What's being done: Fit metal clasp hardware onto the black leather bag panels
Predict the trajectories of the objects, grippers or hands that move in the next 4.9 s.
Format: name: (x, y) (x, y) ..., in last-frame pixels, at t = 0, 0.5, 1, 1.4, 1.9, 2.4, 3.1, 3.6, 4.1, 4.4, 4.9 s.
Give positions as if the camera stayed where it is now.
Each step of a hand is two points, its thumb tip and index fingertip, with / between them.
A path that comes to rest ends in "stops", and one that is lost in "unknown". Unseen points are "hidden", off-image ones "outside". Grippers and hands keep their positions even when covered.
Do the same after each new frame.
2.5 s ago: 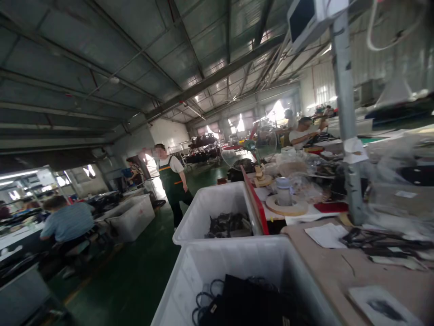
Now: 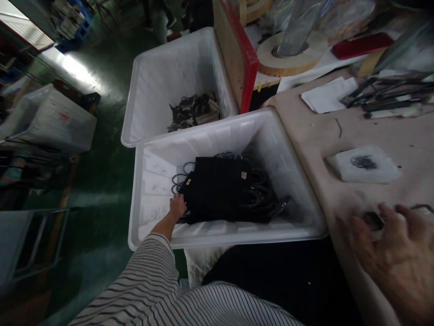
bundle of black bag panels: hidden hidden hidden hidden hidden hidden (229, 204) (233, 200) (206, 177) (218, 195) (242, 202)
left hand: (184, 203)/(183, 198) (182, 199)/(182, 187) (179, 202)/(184, 189) (178, 198)/(184, 184) (176, 199)/(181, 188) (187, 206)/(190, 199) (261, 211)/(265, 198) (263, 207)/(267, 198) (209, 160)/(205, 150) (239, 188)/(234, 183) (282, 212)/(281, 199)
right hand: (355, 220)/(385, 202) (262, 220)/(267, 208) (262, 219)/(268, 211) (263, 219)/(268, 212) (264, 218)/(269, 213) (265, 217)/(268, 213) (266, 217)/(268, 215) (267, 217)/(268, 216) (266, 218)/(268, 218) (278, 218)/(274, 211) (301, 226)/(297, 212)

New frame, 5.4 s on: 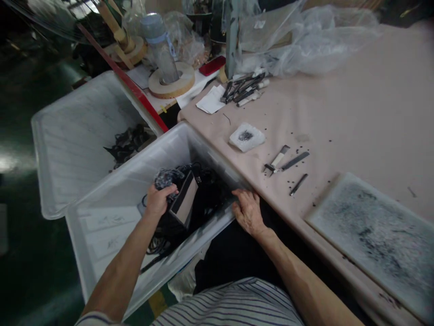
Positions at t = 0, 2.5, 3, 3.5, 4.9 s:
bundle of black bag panels: (176, 204) (425, 131) outside (365, 103) hidden
bundle of black bag panels: (176, 197) (176, 197) (176, 197) (176, 197) (185, 200)
right hand: (235, 204)/(231, 195) outside outside unknown

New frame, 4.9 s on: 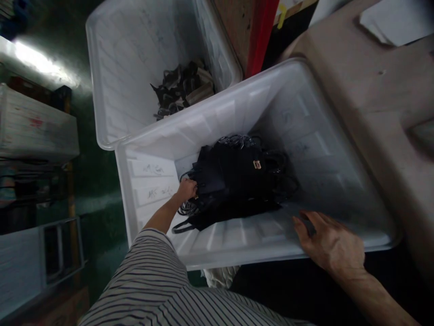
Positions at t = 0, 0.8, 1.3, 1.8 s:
bundle of black bag panels: (229, 177) (221, 183) (212, 184) hidden
left hand: (195, 190)/(195, 188) (195, 213)/(197, 203) (188, 217)/(185, 214) unknown

